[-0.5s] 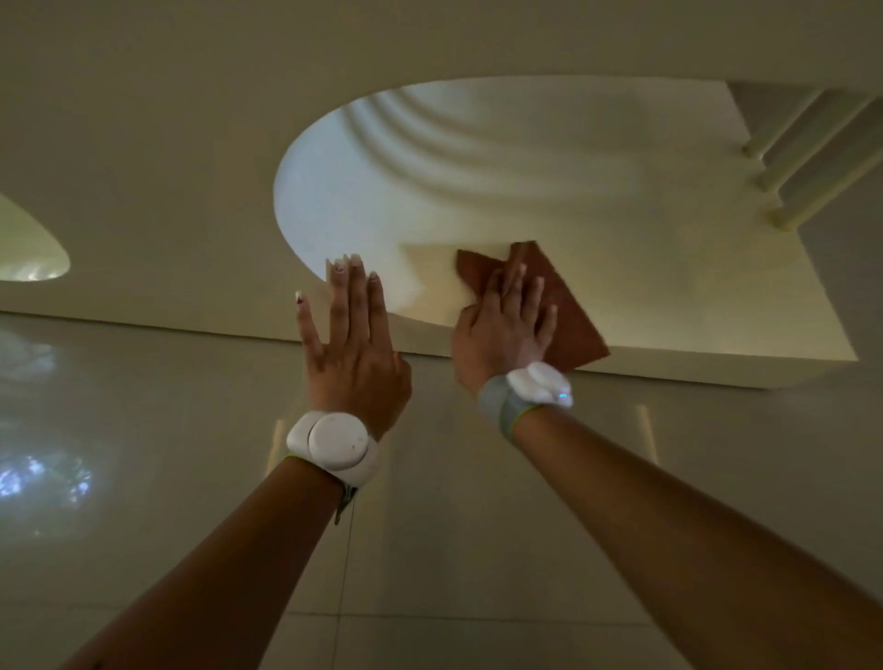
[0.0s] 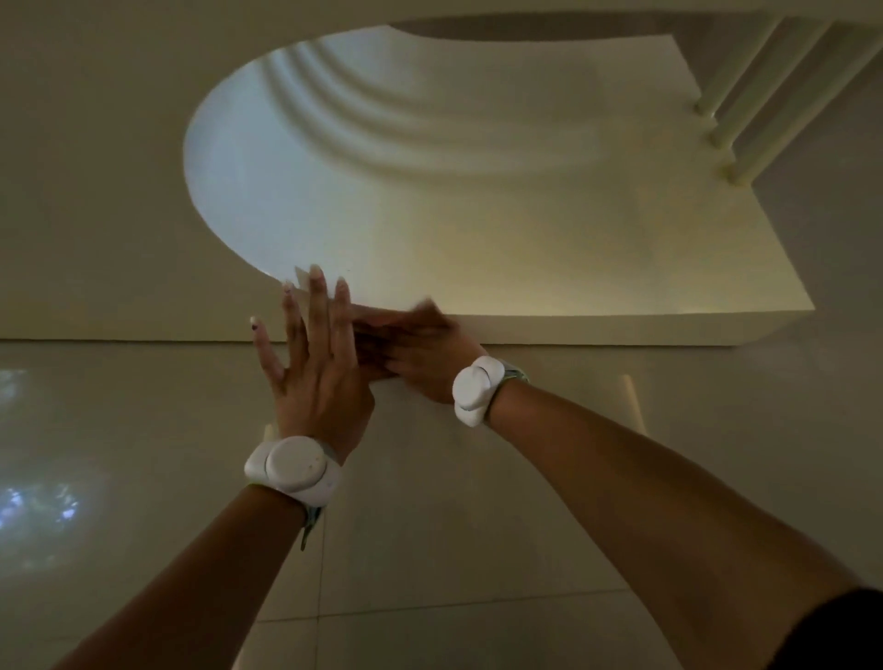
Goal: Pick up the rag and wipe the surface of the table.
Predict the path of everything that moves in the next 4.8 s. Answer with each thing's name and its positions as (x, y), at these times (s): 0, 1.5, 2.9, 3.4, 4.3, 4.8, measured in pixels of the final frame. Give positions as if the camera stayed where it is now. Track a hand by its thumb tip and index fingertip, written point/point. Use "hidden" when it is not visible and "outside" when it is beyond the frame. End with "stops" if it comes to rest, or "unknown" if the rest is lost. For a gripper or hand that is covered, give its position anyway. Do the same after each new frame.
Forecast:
reddish-brown rag: (396, 332) (730, 326) hidden hidden outside outside
left hand: (340, 357)/(335, 279) (598, 347)/(585, 296) unknown
right hand: (403, 348)/(374, 327) (756, 344)/(753, 293) unknown

